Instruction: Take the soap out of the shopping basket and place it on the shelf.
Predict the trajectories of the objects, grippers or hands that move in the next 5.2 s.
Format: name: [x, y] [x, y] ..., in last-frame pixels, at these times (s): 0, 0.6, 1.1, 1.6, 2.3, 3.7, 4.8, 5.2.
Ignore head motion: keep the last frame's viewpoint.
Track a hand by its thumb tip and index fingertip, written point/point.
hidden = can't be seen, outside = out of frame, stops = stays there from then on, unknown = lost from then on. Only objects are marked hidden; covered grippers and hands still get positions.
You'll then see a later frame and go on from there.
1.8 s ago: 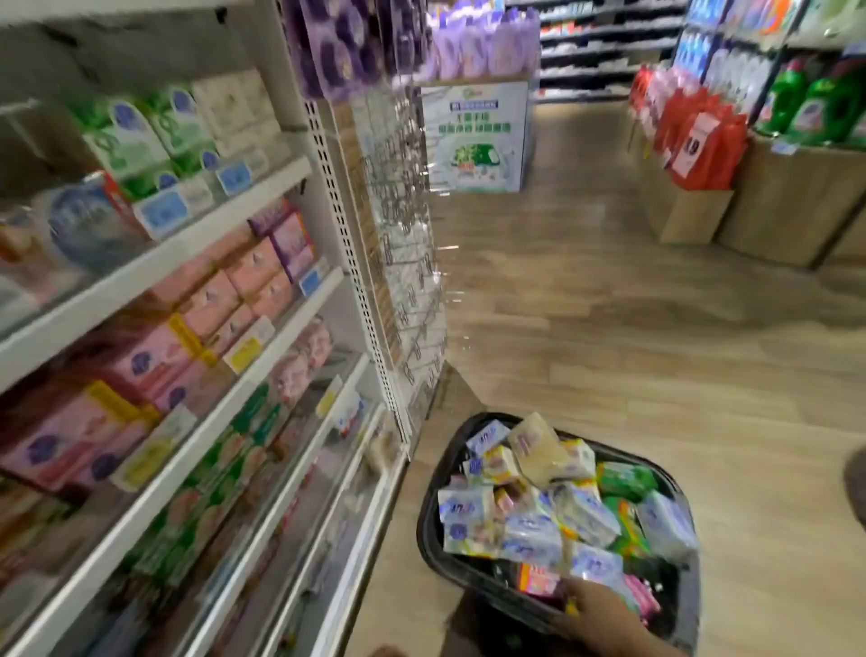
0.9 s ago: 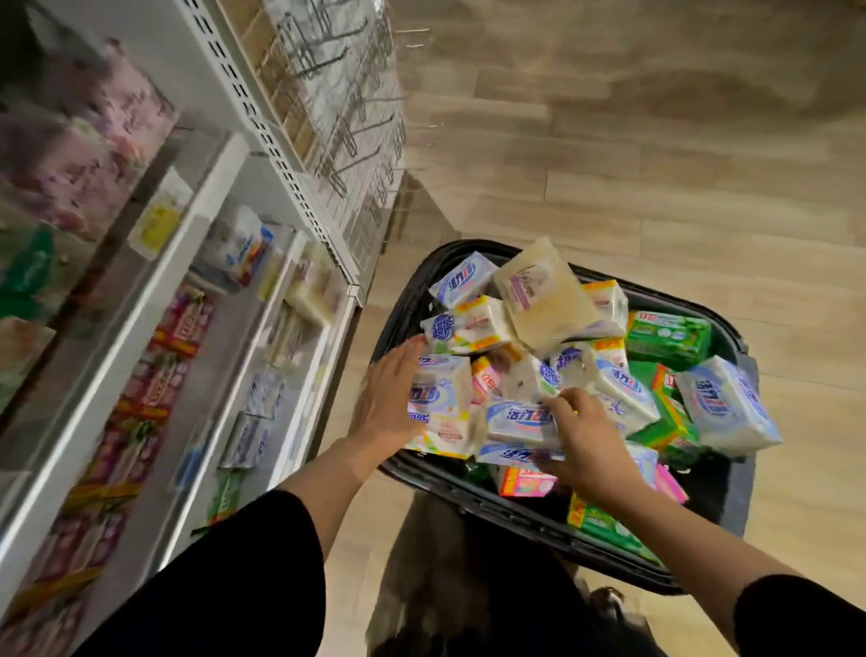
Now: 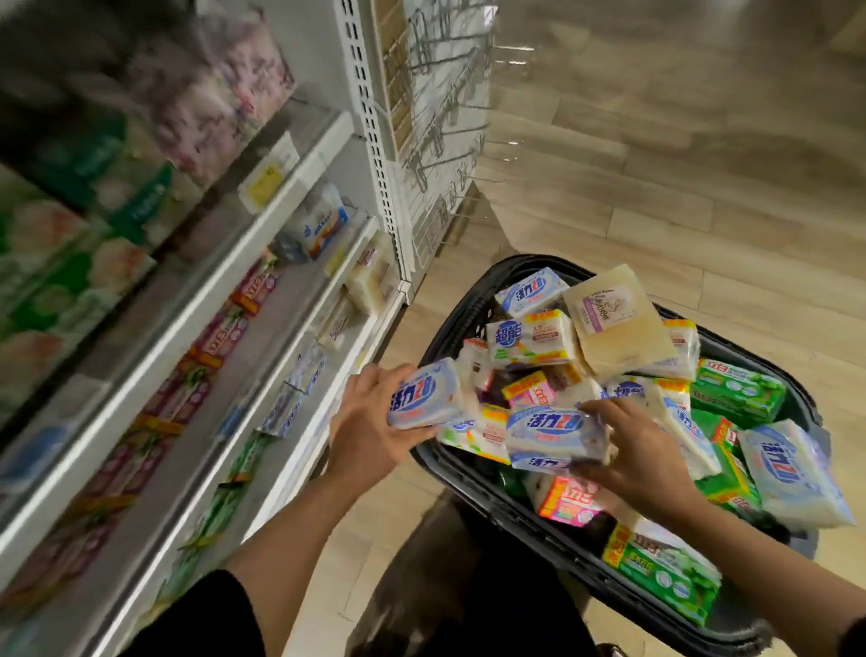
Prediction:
white and blue soap pack: [430, 394] [156, 582] [232, 553] [237, 533] [257, 494] [286, 418] stops
white and blue soap pack: [555, 435] [292, 453] [283, 470] [282, 449] [303, 423] [310, 434] stops
left hand: [441, 435]/[419, 371] [204, 592]/[167, 563] [260, 564]/[220, 552] [253, 531]/[211, 529] [273, 494]/[236, 487] [301, 471]/[282, 454] [592, 513]/[561, 450] [589, 494]/[539, 451]
right hand: [567, 469]/[579, 410] [337, 463]/[309, 422] [309, 465]/[291, 444] [303, 454]/[288, 431] [318, 425]/[309, 405] [331, 403]/[330, 388] [681, 493]/[688, 443] [663, 554]/[677, 495]

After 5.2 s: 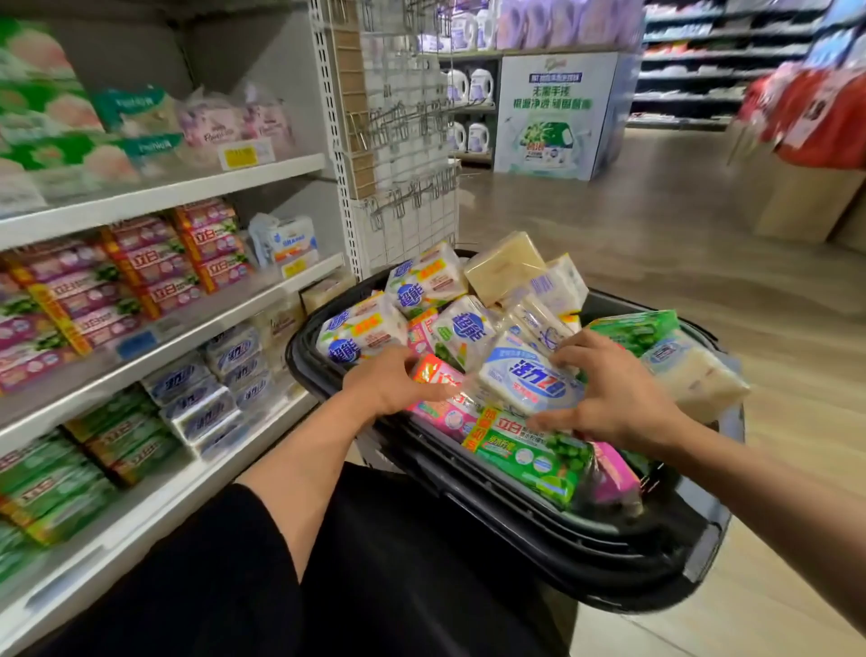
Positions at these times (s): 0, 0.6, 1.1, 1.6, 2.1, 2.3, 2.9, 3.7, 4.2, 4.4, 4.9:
pink soap pack: [447, 394] [221, 336] outside [104, 495] [156, 458] [166, 464] [170, 465] [11, 387] [18, 364] [22, 361] [25, 359]
white and blue soap pack: [528, 381] [367, 338] [152, 427] [210, 405] [256, 384] [258, 384] [259, 392] [251, 394] stops
left hand: [457, 390]/[419, 369] [201, 339]/[160, 319] outside [90, 489]/[58, 491] [141, 448]/[125, 453] [149, 454]/[139, 458] [155, 463]/[140, 465] outside outside outside outside
right hand: [526, 427]/[545, 373] [387, 389]/[386, 320] [202, 446]/[160, 406] [241, 421]/[221, 393] [288, 398]/[266, 375] [288, 391]/[263, 372] [271, 395]/[268, 384] [155, 346]/[132, 320] [135, 367]/[110, 330] stops

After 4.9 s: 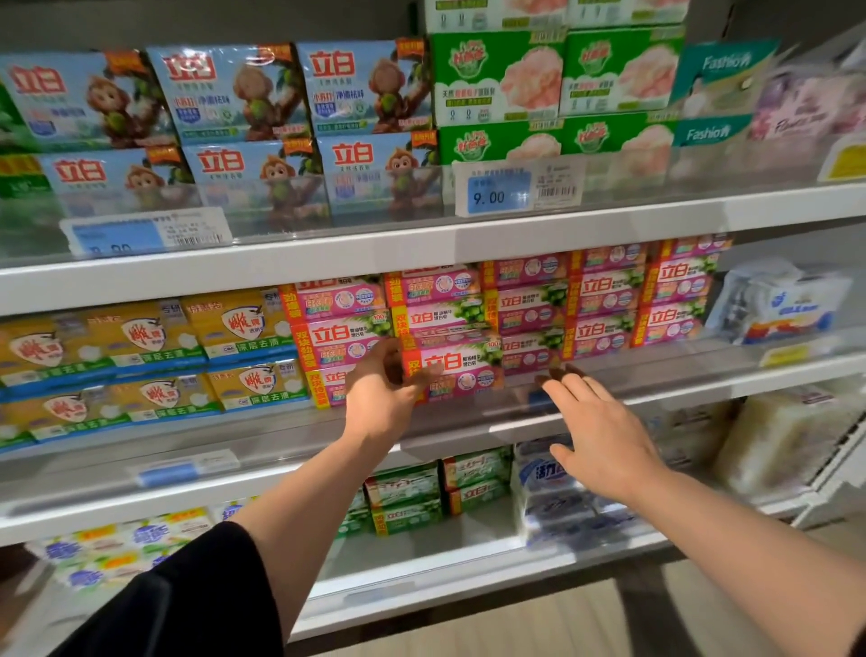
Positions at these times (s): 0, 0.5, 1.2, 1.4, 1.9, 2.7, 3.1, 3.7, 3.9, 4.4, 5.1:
pink soap pack: [453, 368] [452, 391] [454, 384] stops
white and yellow soap pack: outside outside outside outside outside outside [556, 476] [465, 493] [479, 503] [489, 528] [490, 523]
white and blue soap pack: hidden hidden hidden hidden hidden hidden [791, 553] [621, 560] [600, 522] [623, 482] [629, 476]
left hand: [443, 365]/[410, 339] [432, 387]/[407, 372] outside outside outside unknown
right hand: [545, 434]/[539, 368] [544, 436]/[541, 370] outside unknown

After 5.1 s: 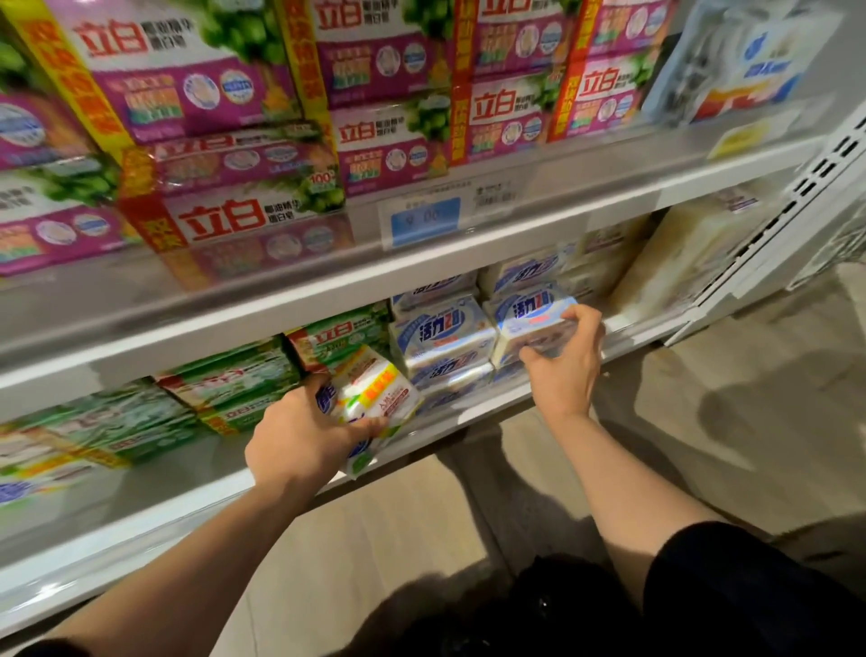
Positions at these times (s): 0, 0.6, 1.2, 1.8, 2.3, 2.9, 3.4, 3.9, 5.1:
white and yellow soap pack: [369, 398] [347, 405] [43, 547] outside [52, 510] hidden hidden hidden hidden
left hand: [389, 415]/[334, 378] [340, 470]/[309, 410] outside outside outside outside unknown
right hand: [523, 352]/[560, 317] [499, 362]/[528, 321] [221, 422]/[89, 327] [54, 537]/outside [35, 549]/outside [229, 539]/[165, 421] unknown

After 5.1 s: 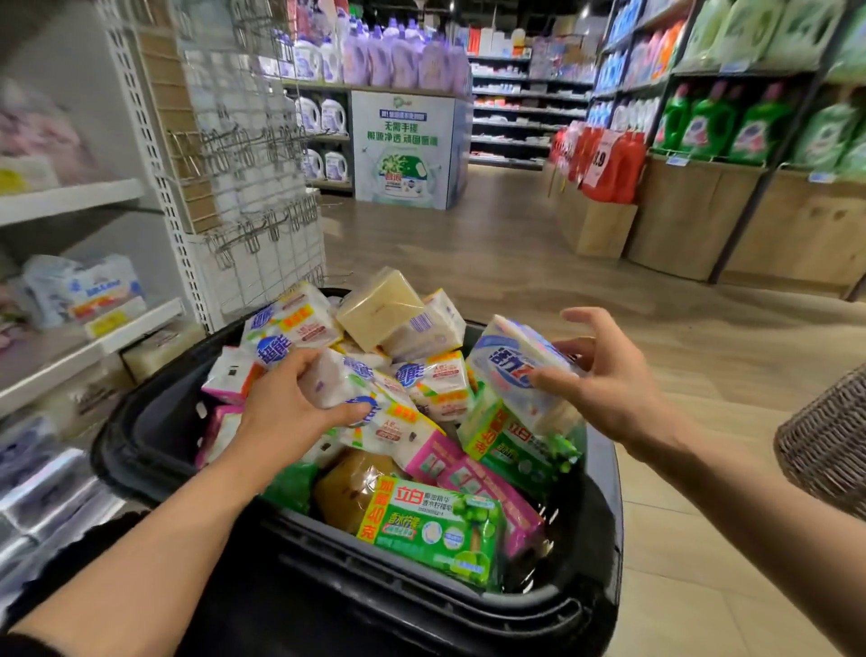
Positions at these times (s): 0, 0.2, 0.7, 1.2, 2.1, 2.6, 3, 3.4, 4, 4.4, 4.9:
white and yellow soap pack: [359, 400] [277, 357] outside outside outside outside outside outside outside outside outside
white and blue soap pack: [521, 373] [429, 339] outside outside [78, 446] [37, 456] [13, 473] [43, 452] [22, 453] stops
left hand: [371, 409]/[336, 357] [283, 362]/[244, 334] outside outside outside outside outside outside outside outside outside
right hand: [525, 377]/[555, 315] [448, 363]/[468, 284] [16, 490]/outside outside [84, 444]/[115, 412] [61, 459]/[70, 423] [56, 475]/[44, 437] [77, 463]/[99, 426] [38, 468]/[99, 427] outside outside

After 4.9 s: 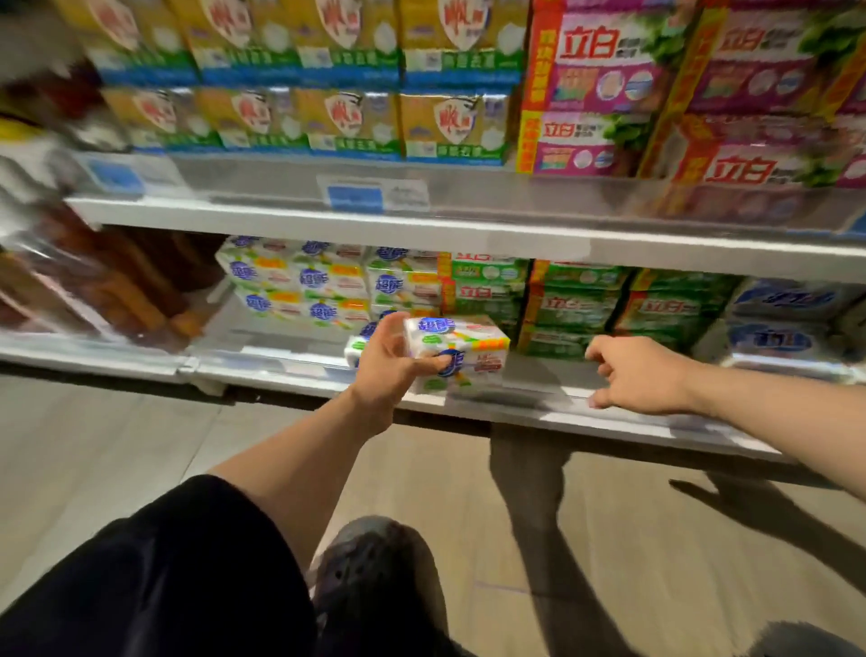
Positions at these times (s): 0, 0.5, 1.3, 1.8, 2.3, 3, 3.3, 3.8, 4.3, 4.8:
white and yellow soap pack: [455, 352] [360, 315] [393, 317] hidden hidden hidden hidden hidden hidden hidden
left hand: [449, 367]/[427, 330] [343, 324]/[340, 281] [356, 344]/[352, 291] [743, 448]/[727, 382] unknown
right hand: [579, 400]/[584, 356] [480, 396]/[475, 368] [522, 424]/[503, 368] outside unknown

